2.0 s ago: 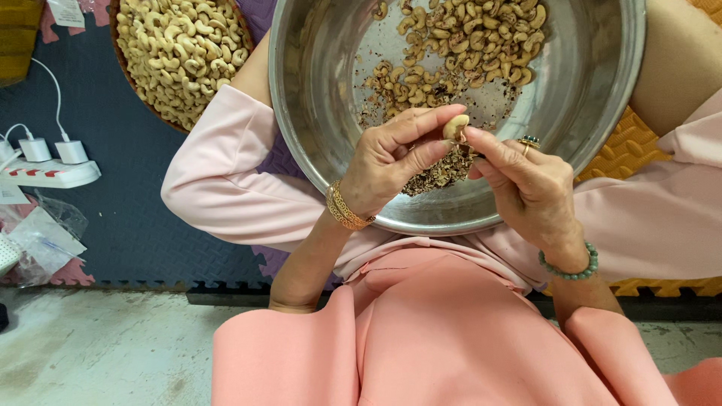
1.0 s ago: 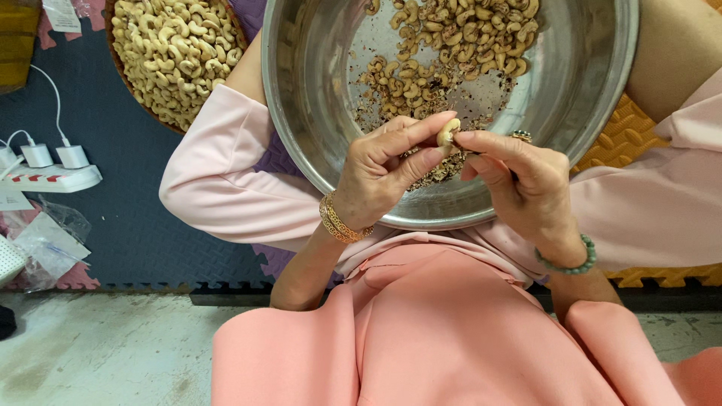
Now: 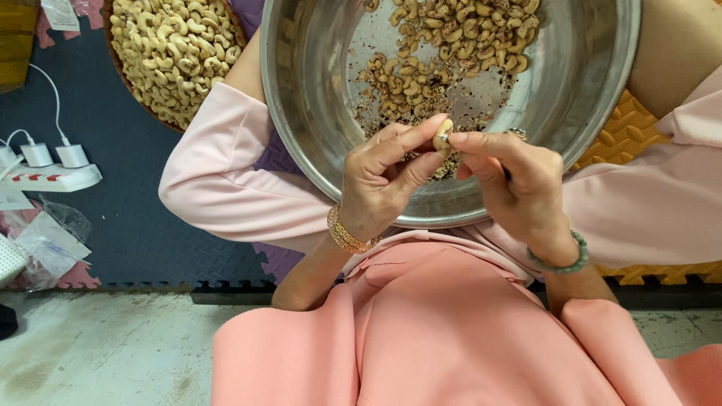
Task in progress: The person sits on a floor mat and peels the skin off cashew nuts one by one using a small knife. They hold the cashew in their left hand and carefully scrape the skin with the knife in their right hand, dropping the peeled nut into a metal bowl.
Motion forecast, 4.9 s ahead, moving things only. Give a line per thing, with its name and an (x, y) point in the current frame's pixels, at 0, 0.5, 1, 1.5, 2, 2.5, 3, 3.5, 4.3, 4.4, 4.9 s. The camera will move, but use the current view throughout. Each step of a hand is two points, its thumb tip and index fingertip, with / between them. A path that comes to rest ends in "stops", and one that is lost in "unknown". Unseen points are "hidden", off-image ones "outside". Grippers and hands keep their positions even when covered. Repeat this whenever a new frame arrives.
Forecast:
small dark-handled knife: (458, 145) (463, 148) (457, 149) (468, 140) (461, 150) (506, 171) (507, 168) (497, 168) (482, 169) stops
left hand: (439, 158)/(436, 117) (436, 152)/(435, 111) (434, 150)/(429, 112) (433, 152)/(432, 114) (424, 137)/(431, 107) (424, 140)/(430, 113) (427, 142)/(433, 110) (427, 144)/(430, 112) stops
right hand: (463, 150)/(447, 137) (474, 156)/(456, 129) (463, 153)/(444, 127) (476, 145)/(455, 122) (467, 157)/(451, 123) (469, 153)/(445, 128) (480, 153)/(448, 125) (475, 147)/(448, 121) (475, 147)/(453, 112) stops

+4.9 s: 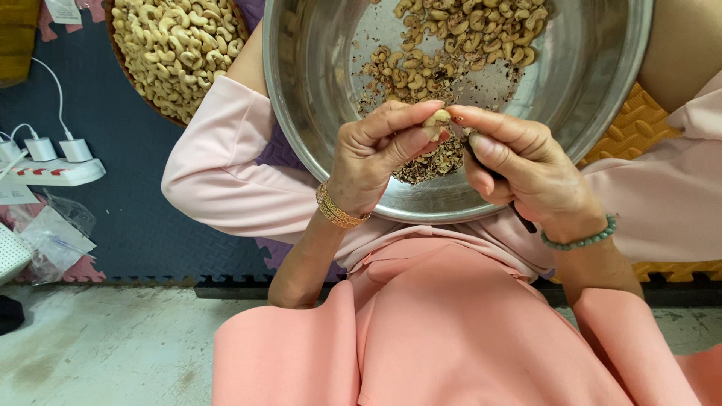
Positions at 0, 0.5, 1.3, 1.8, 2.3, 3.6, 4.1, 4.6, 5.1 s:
pale cashew nut: (438, 122) (440, 126) (446, 119) (446, 123) (452, 134) (449, 118) (443, 124) (437, 122) (438, 120)
small dark-handled knife: (485, 165) (484, 165) (489, 159) (484, 158) (483, 165) (472, 136) (466, 141) (474, 143) (482, 144)
left hand: (428, 141)/(433, 106) (431, 144)/(437, 111) (434, 138)/(443, 104) (439, 144)/(445, 109) (441, 150)/(449, 120) (441, 139)/(442, 103) (436, 146)/(437, 112) (437, 146)/(432, 114) (431, 137)/(436, 100)
right hand: (480, 144)/(456, 107) (479, 146)/(457, 116) (490, 152)/(469, 109) (485, 146)/(467, 109) (487, 154)/(471, 124) (478, 143)/(471, 105) (472, 150)/(462, 115) (475, 143)/(456, 119) (489, 138)/(463, 113)

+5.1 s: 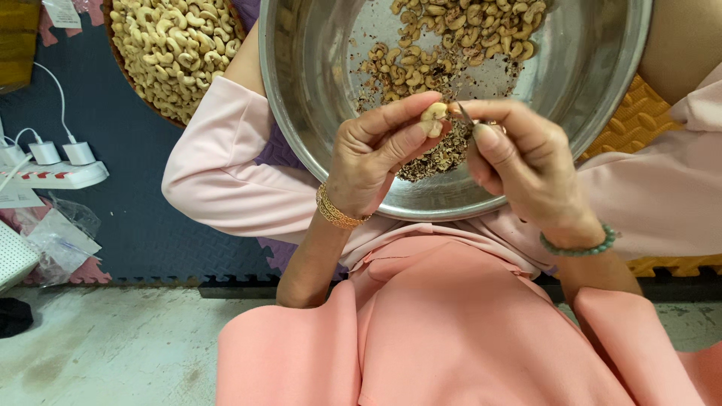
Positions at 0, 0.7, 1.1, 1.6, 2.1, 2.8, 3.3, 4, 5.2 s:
pale cashew nut: (433, 117) (435, 122) (439, 128) (436, 120) (437, 116) (434, 115) (429, 117) (433, 114) (422, 108)
small dark-handled knife: (478, 141) (472, 147) (469, 153) (468, 152) (466, 139) (463, 138) (458, 139) (456, 128) (465, 133)
left hand: (426, 134)/(431, 98) (422, 134)/(426, 104) (424, 143)/(426, 115) (422, 130)/(427, 103) (423, 133)/(428, 98) (424, 133)/(426, 97) (422, 137)/(419, 104) (430, 135)/(421, 101) (403, 122)/(416, 87)
right hand: (484, 134)/(459, 110) (472, 143)/(452, 103) (470, 147)/(453, 116) (473, 149)/(453, 102) (472, 143)/(470, 98) (467, 145)/(461, 106) (460, 149)/(455, 107) (460, 138)/(454, 100) (472, 129)/(456, 80)

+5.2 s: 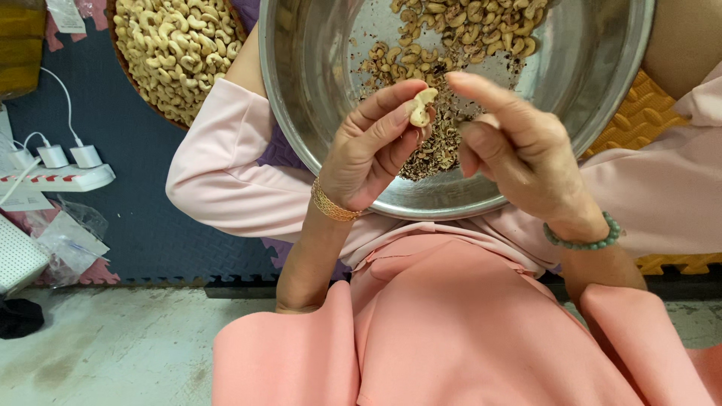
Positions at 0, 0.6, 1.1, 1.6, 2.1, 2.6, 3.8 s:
pale cashew nut: (422, 106) (427, 113) (423, 123) (424, 128) (424, 114) (425, 103) (427, 107)
left hand: (403, 120)/(416, 85) (411, 119)/(432, 92) (410, 122)/(429, 103) (416, 127)/(432, 108) (410, 116)/(433, 95) (407, 113)/(424, 80) (418, 122)/(426, 87)
right hand: (472, 127)/(456, 78) (474, 131)/(446, 92) (471, 136)/(441, 111) (469, 141)/(442, 115) (477, 142)/(454, 104) (460, 140)/(441, 110) (473, 124)/(447, 89)

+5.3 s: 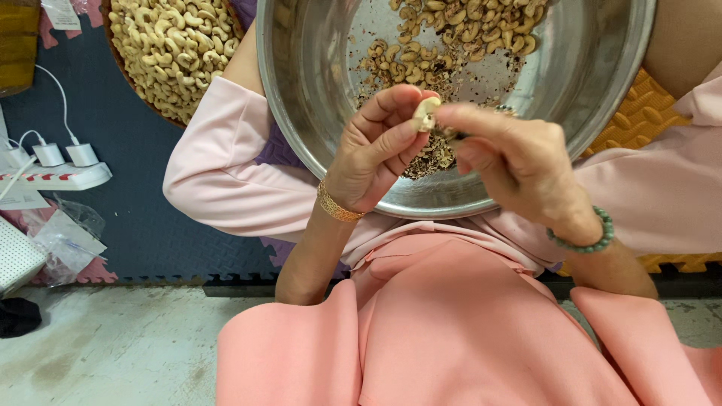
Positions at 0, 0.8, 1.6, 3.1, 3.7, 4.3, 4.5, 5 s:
left hand: (413, 132)/(415, 95) (407, 134)/(413, 93) (416, 136)/(413, 94) (417, 143)/(418, 107) (415, 134)/(420, 91) (424, 129)/(429, 89) (424, 125)/(430, 85) (423, 120)/(423, 85)
right hand: (467, 142)/(445, 116) (464, 137)/(443, 104) (460, 128)/(441, 102) (464, 148)/(451, 114) (470, 136)/(453, 104) (468, 140)/(444, 113) (468, 141)/(444, 113) (473, 136)/(445, 110)

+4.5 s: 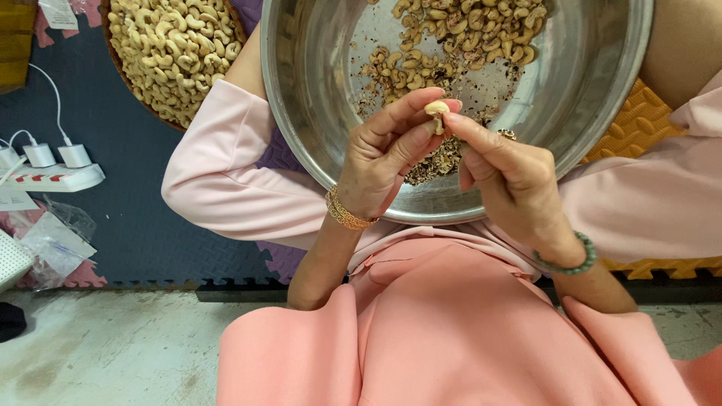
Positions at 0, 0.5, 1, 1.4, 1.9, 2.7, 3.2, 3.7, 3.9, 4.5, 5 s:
pale cashew nut: (437, 114) (434, 110) (436, 111) (437, 115) (435, 118) (437, 122) (438, 129) (424, 127) (425, 133) (428, 131) (430, 131)
small dark-handled knife: (461, 138) (455, 137) (456, 136) (459, 135) (468, 134) (501, 167) (479, 159) (456, 151) (451, 154) hidden hidden
left hand: (430, 133)/(437, 94) (430, 128)/(430, 94) (433, 130)/(431, 97) (431, 134)/(431, 100) (423, 131)/(434, 96) (429, 140)/(437, 103) (434, 140)/(440, 105) (418, 140)/(424, 102) (422, 152)/(418, 113) (432, 150)/(423, 113) (434, 151)/(424, 112)
right hand: (473, 149)/(451, 122) (477, 144)/(451, 119) (476, 139)/(452, 120) (469, 141)/(455, 117) (475, 138)/(453, 115) (471, 137)/(451, 114) (462, 136)/(442, 116) (465, 158)/(446, 126) (457, 162)/(440, 131) (457, 156)/(440, 132) (458, 154)/(441, 129)

